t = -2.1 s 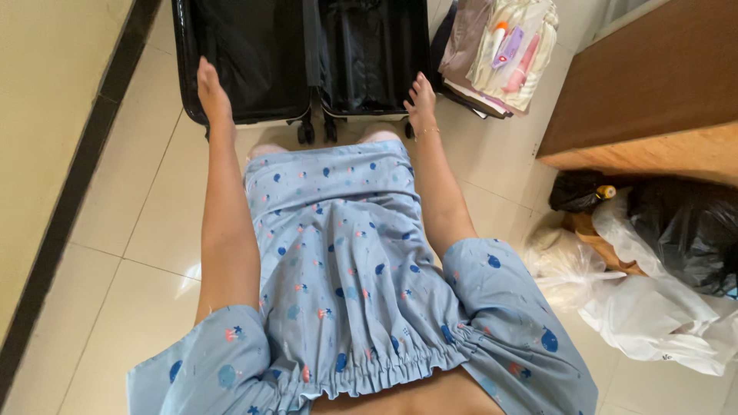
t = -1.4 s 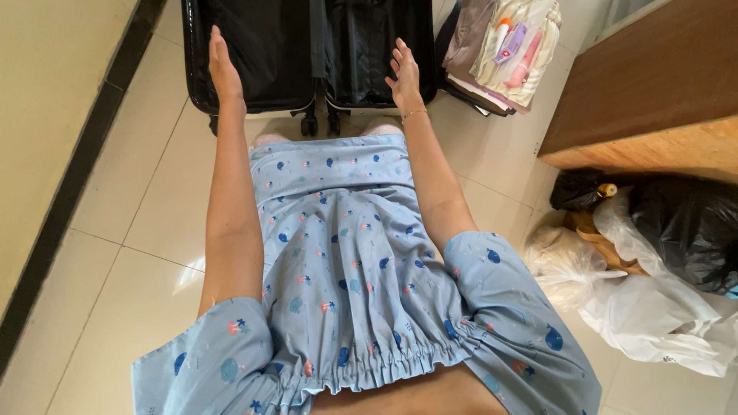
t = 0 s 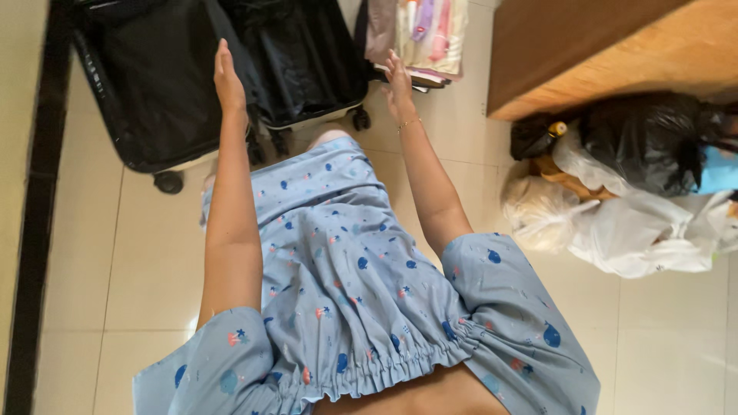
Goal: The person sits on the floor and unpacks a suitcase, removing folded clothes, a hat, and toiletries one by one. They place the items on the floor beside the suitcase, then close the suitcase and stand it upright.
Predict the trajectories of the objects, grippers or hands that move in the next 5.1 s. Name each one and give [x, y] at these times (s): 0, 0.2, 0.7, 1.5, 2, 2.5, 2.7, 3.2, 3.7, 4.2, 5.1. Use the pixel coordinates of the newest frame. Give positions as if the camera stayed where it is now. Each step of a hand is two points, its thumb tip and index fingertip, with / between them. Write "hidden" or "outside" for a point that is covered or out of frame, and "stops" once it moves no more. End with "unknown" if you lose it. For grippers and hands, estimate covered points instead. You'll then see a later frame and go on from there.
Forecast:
cream hard-shell suitcase with black lining: [225, 63] [225, 63] [225, 63] [225, 63] [225, 63] [225, 63] [225, 63] [221, 70] [215, 70] [209, 56] [225, 99]
left hand: [223, 50]/[222, 40] [264, 49]/[264, 39] [340, 41]/[339, 32] [317, 41]/[320, 35] [211, 70]/[218, 60] [129, 119]/[141, 112] [114, 128]/[126, 123] [139, 166]/[106, 178] [141, 181]/[104, 181] [162, 178]/[150, 184] [148, 119]/[164, 127]
right hand: [395, 52]/[391, 46] [429, 62]/[422, 56] [467, 79]/[460, 74] [457, 77]/[449, 71] [397, 69]/[392, 65] [340, 59]/[339, 57] [339, 63]/[342, 61] [357, 98]/[355, 95] [352, 80]/[359, 76] [259, 34]/[260, 10] [232, 239]/[223, 232]

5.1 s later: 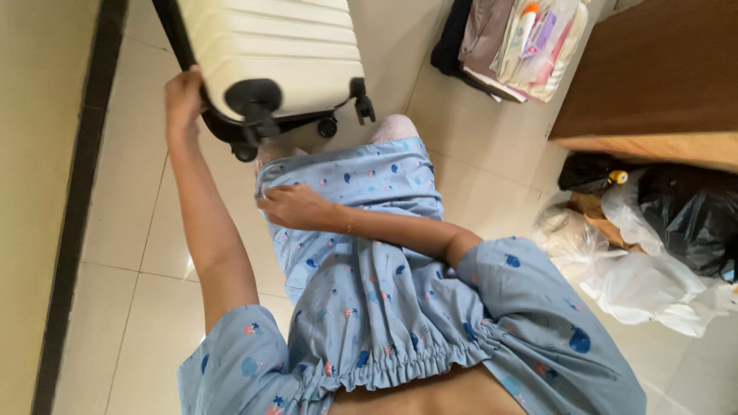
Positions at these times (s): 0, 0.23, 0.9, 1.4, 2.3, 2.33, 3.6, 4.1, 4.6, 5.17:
cream hard-shell suitcase with black lining: [274, 52] [262, 62] [231, 56] [224, 56] [220, 42] [221, 41] [279, 31] [294, 14] outside outside
left hand: [197, 64]/[210, 75] [181, 83]/[193, 96] [205, 132]/[207, 129] [197, 125]/[201, 124] [189, 119]/[200, 118] [190, 118]/[201, 116] [270, 109]/[279, 110] [292, 108]/[305, 105] [343, 91]/[334, 90] [344, 80]/[351, 73]
right hand: [270, 212]/[263, 203] [310, 199]/[303, 197] [342, 106]/[337, 85] [331, 83]/[324, 74] [336, 132]/[337, 125] [338, 127]/[337, 121] [337, 131]/[335, 127] [349, 111]/[343, 111] [386, 62]/[381, 63] [328, 90]/[331, 82]

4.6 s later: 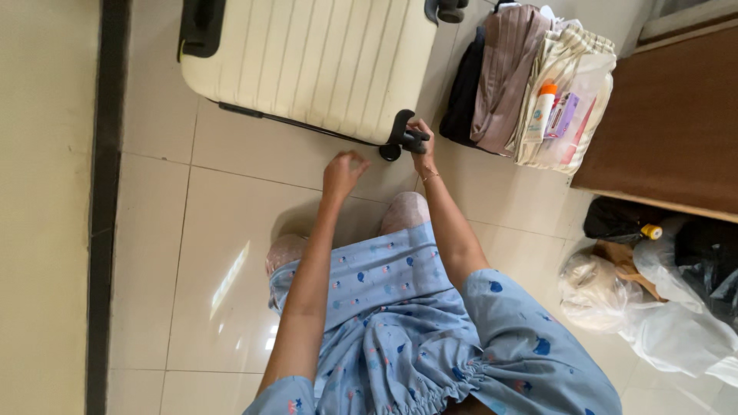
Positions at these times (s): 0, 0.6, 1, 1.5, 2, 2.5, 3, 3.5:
cream hard-shell suitcase with black lining: [314, 48] [311, 60] [313, 45] [322, 47] [316, 77] [309, 91] [303, 102] [260, 48]
left hand: [368, 161]/[359, 159] [369, 153]/[376, 145] [203, 83]/[209, 83] [202, 32]/[213, 39] [212, 124]/[214, 116] [207, 139]/[220, 144] [193, 164]/[198, 166] [204, 45]/[180, 82]
right hand: [413, 122]/[408, 124] [353, 155]/[356, 148] [355, 142]/[350, 145] [360, 150]/[353, 152] [386, 153]/[377, 154] [345, 170]/[349, 178] [269, 217]/[268, 216] [290, 170]/[282, 173]

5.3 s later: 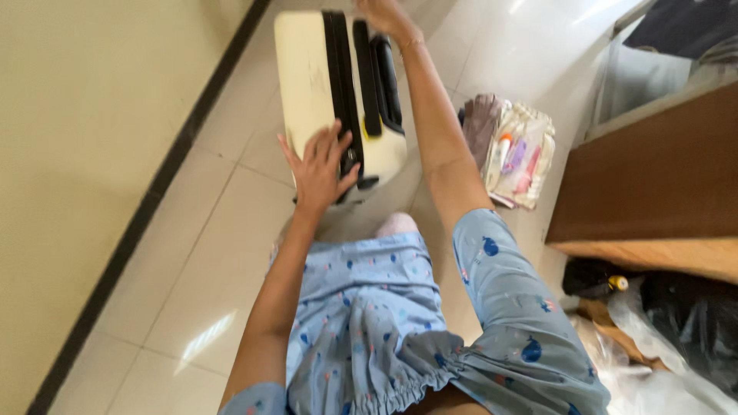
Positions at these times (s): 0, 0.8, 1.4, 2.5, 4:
cream hard-shell suitcase with black lining: [340, 104] [338, 119] [325, 126] [321, 124] [338, 134]
left hand: [354, 166]/[346, 138] [265, 118]/[266, 97] [241, 97]/[234, 104] [248, 84]/[250, 94] [319, 131]/[270, 96]
right hand: outside/[352, 8] [425, 92]/[425, 93] [416, 123]/[413, 117] [381, 78]/[389, 96] [346, 130]/[344, 110]

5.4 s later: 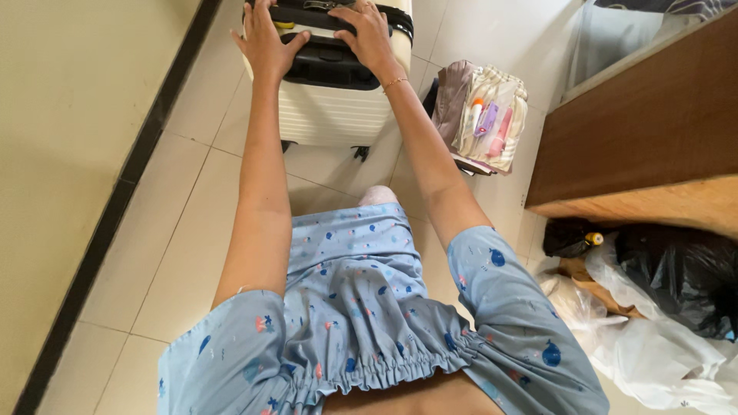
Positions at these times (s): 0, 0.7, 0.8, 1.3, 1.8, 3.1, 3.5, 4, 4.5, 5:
cream hard-shell suitcase with black lining: [330, 60] [327, 58] [329, 60] [349, 100] stops
left hand: [306, 39]/[272, 3] [304, 39]/[261, 6] [306, 39]/[263, 6] [256, 73]/[241, 55] [256, 134]/[262, 127] [305, 140]/[313, 134] [361, 145]/[370, 142] [377, 157]/[384, 153] [375, 169]/[379, 166] [421, 167]/[428, 164]
right hand: [336, 34]/[334, 11] [372, 45]/[390, 15] [373, 45]/[392, 16] [416, 98]/[423, 84] [403, 108]/[404, 95] [469, 152]/[469, 145] [513, 190]/[512, 183] [526, 194]/[523, 186] [511, 210]/[505, 201] [526, 229]/[520, 220]

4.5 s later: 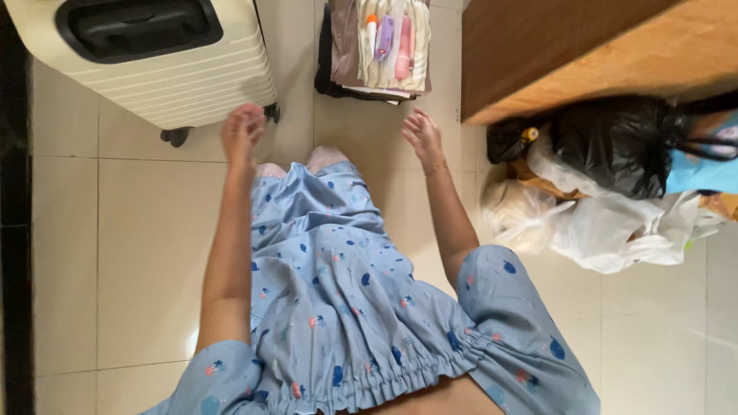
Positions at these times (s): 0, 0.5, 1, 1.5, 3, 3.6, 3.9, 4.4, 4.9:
stack of folded clothes with toiletries: [375, 46] [375, 46] [375, 46] [375, 46] [375, 46] [375, 46] [375, 80] [377, 81] [348, 102]
left hand: [246, 112]/[250, 107] [300, 93]/[309, 88] [297, 75]/[305, 72] [292, 79]/[299, 75] [292, 137]/[296, 129] [307, 122]/[306, 128] [331, 114]/[311, 121] [336, 135]/[326, 146] [303, 154]/[298, 160]
right hand: [421, 112]/[414, 104] [441, 128]/[435, 121] [368, 57]/[360, 50] [326, 52]/[317, 48] [435, 122]/[426, 114] [440, 115]/[436, 118] [420, 110]/[407, 120] [409, 114]/[396, 122] [382, 128]/[369, 134]

